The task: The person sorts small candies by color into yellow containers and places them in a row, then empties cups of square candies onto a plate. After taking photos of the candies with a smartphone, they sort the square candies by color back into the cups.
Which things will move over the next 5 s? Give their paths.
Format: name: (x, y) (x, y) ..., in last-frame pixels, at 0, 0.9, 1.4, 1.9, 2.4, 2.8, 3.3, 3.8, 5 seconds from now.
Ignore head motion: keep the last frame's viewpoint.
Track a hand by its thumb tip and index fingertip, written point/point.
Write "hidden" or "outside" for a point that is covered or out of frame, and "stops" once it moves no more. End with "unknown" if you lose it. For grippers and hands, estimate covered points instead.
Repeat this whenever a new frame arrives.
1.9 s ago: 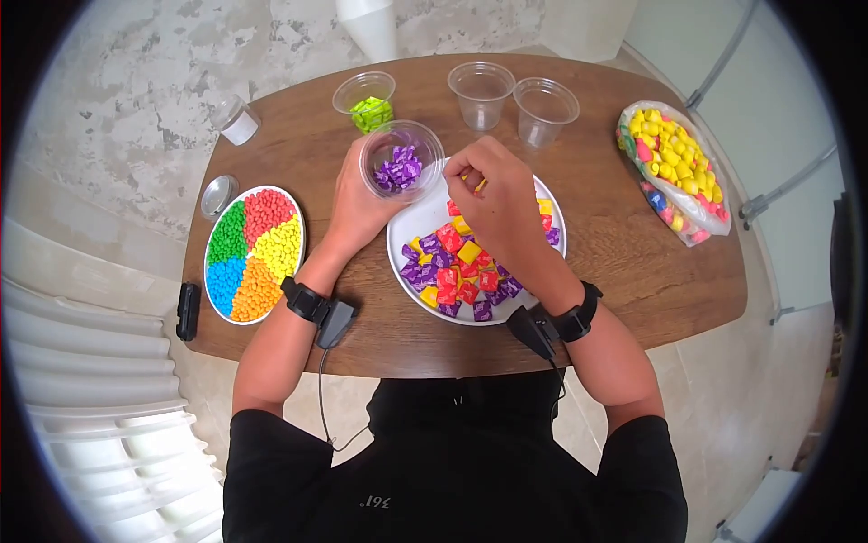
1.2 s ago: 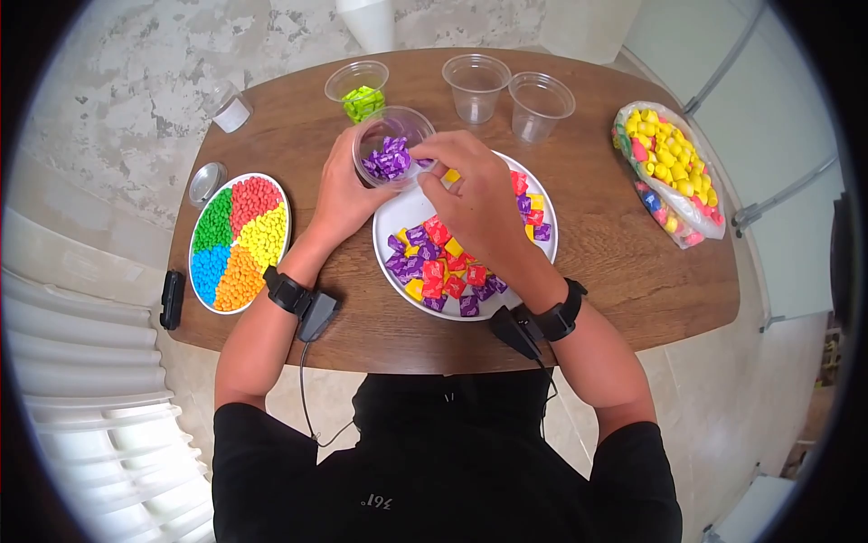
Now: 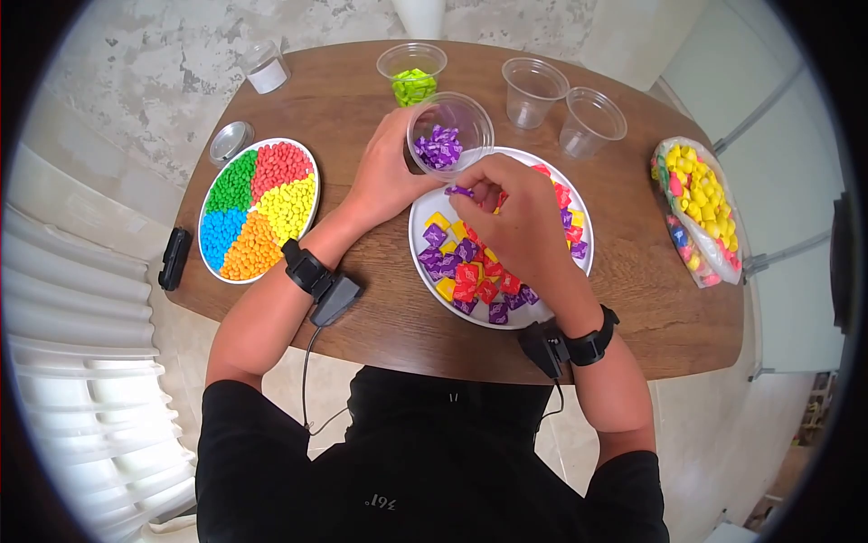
clear plastic cup of purple candies: (446, 137) (451, 139) (448, 137) (447, 138) (449, 136) (448, 137) (448, 138) (449, 137) (402, 108)
purple square candy: (460, 191) (464, 167) hidden hidden hidden hidden hidden hidden hidden
purple square candy: (434, 235) (434, 235) (434, 235) (433, 234) (440, 211) (467, 168) (463, 171) (466, 166) hidden
left hand: (447, 172)/(436, 107) (449, 179)/(440, 109) (443, 174)/(437, 108) (446, 174)/(435, 104) (443, 175)/(435, 103) (443, 175)/(436, 107) (443, 176)/(437, 108) (444, 176)/(436, 106) (428, 128)/(398, 92)
right hand: (456, 201)/(466, 190) (474, 182)/(476, 170) (444, 227)/(446, 213) (442, 237)/(436, 216) (445, 223)/(458, 215) (467, 185)/(476, 177) (468, 187)/(472, 176) (474, 176)/(471, 159) (489, 168)/(493, 146)

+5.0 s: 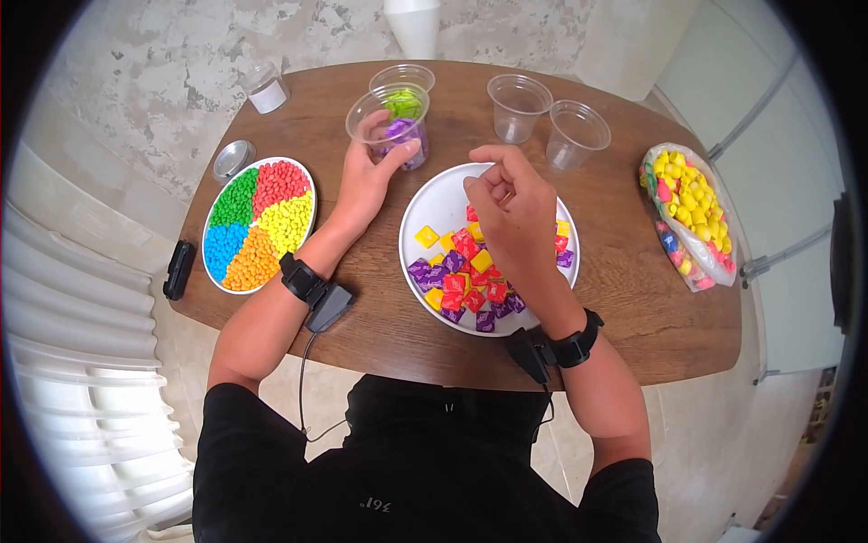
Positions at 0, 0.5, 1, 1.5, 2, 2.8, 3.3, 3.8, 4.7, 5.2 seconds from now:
clear plastic cup of purple candies: (392, 128) (423, 141) (427, 148) (428, 147) (429, 150) (433, 153) stops
purple square candy: (418, 269) (418, 269) (419, 268) (418, 232) (445, 200) (469, 175) (471, 170) hidden hidden hidden
left hand: (416, 147)/(388, 113) (439, 178)/(410, 122) (439, 187)/(418, 123) stops
right hand: (471, 182)/(475, 161) (430, 252)/(436, 246) (425, 274)/(424, 261) (428, 237)/(447, 247) (446, 208)/(455, 207) (477, 186)/(482, 180) (477, 187)/(484, 178) (476, 189)/(485, 188) (450, 229)/(453, 221) (450, 269)/(451, 257)

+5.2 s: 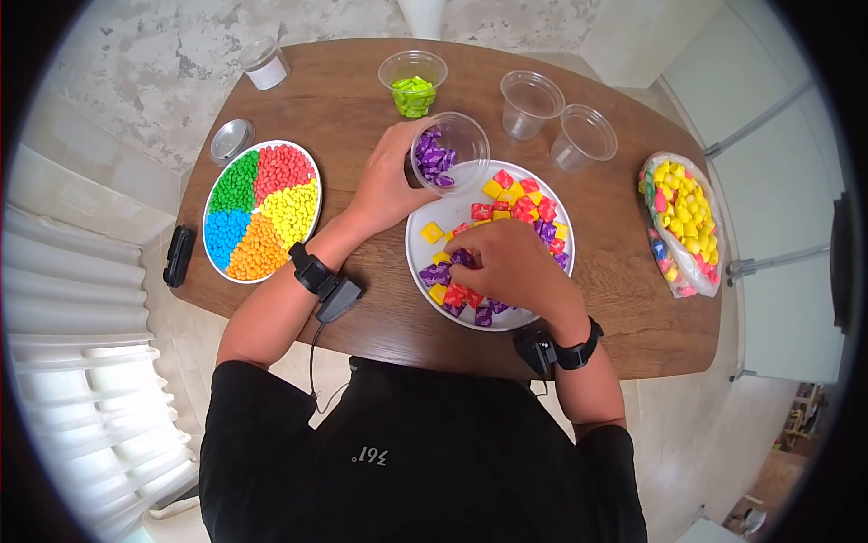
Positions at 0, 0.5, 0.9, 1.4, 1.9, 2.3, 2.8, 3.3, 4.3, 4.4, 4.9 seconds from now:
purple square candy: (461, 258) (462, 234) (478, 208) hidden hidden hidden hidden hidden hidden hidden hidden
right hand: (456, 268)/(456, 255) (462, 242)/(468, 233) (473, 221)/(484, 213) (488, 205)/(498, 199) (484, 198)/(493, 192) (441, 260)/(446, 249) (444, 283)/(442, 265) (455, 281)/(447, 265) (475, 218)/(484, 208) (476, 213)/(482, 205) (469, 213)/(470, 204)

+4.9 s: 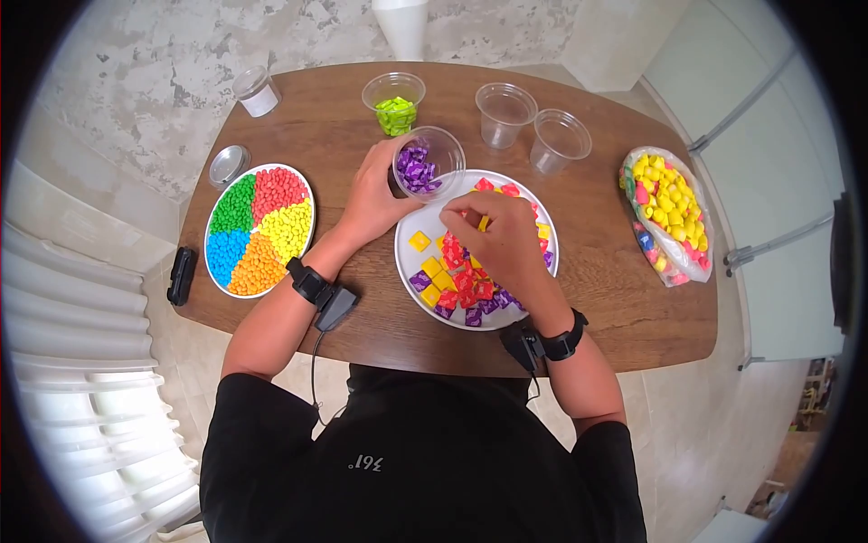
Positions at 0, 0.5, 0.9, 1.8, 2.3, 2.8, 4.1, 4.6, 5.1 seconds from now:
purple square candy: (419, 281) (419, 279) (427, 258) hidden hidden hidden hidden hidden hidden
purple square candy: hidden hidden hidden hidden (470, 251) (470, 251) (470, 255) (487, 193) (489, 171)
left hand: (425, 196)/(416, 137) (425, 195)/(414, 138) (425, 196)/(415, 137) (424, 196)/(415, 138) (426, 193)/(411, 135) (431, 193)/(407, 135) (446, 196)/(424, 137) (448, 200)/(429, 140) (438, 195)/(423, 136)
right hand: (450, 217)/(451, 209) (422, 285)/(418, 272) (426, 265)/(437, 255) (456, 214)/(462, 205) (458, 202)/(462, 196) (462, 213)/(467, 211) (472, 264)/(482, 250) (480, 203)/(489, 197) (488, 181)/(490, 164)

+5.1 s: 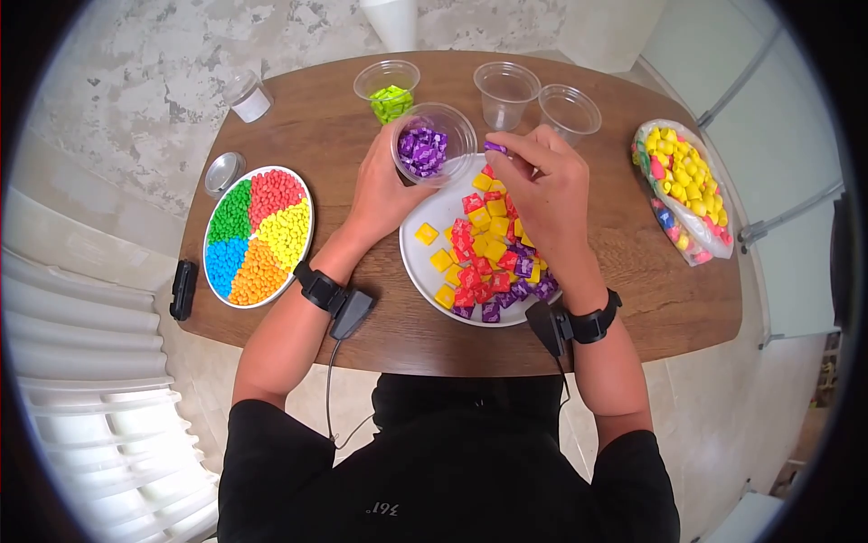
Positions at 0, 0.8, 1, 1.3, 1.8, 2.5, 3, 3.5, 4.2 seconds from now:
clear plastic cup of purple candies: (433, 144) (437, 148) (433, 145) (431, 142) (433, 142) (437, 147) (445, 141) (460, 150) (443, 137)
purple square candy: hidden hidden hidden (509, 267) (509, 267) (525, 271) (519, 230) (510, 183) hidden
left hand: (443, 182)/(420, 120) (444, 183)/(423, 121) (445, 179)/(420, 119) (444, 177)/(417, 118) (439, 179)/(416, 116) (446, 181)/(423, 117) (459, 179)/(431, 116) (470, 186)/(445, 122) (462, 174)/(426, 116)
right hand: (495, 159)/(495, 141) (468, 180)/(466, 168) (495, 167)/(489, 151) (505, 198)/(499, 194) (532, 253)/(528, 242) (534, 269)/(532, 250) (520, 259)/(537, 248) (499, 182)/(509, 181) (539, 220)/(550, 220)

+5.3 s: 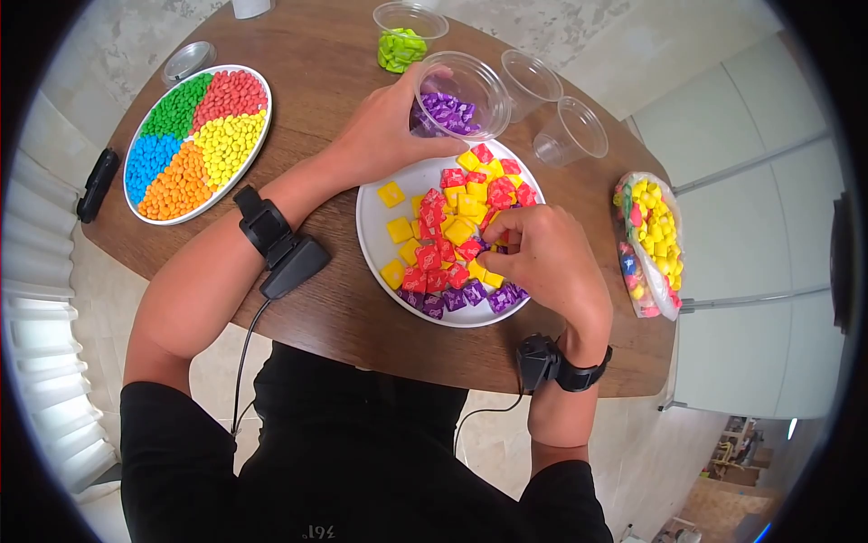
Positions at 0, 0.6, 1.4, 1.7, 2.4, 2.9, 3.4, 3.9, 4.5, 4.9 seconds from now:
purple square candy: (484, 244) (484, 241) (499, 157) hidden hidden hidden hidden hidden hidden hidden
right hand: (489, 260)/(494, 240) (485, 251)/(498, 240) (507, 171)/(508, 156) (524, 164)/(517, 149) (495, 209)/(506, 206) (494, 227)/(505, 214) (491, 227)/(502, 212) (513, 195)/(518, 197) (532, 199)/(544, 215) (526, 223)/(540, 222)

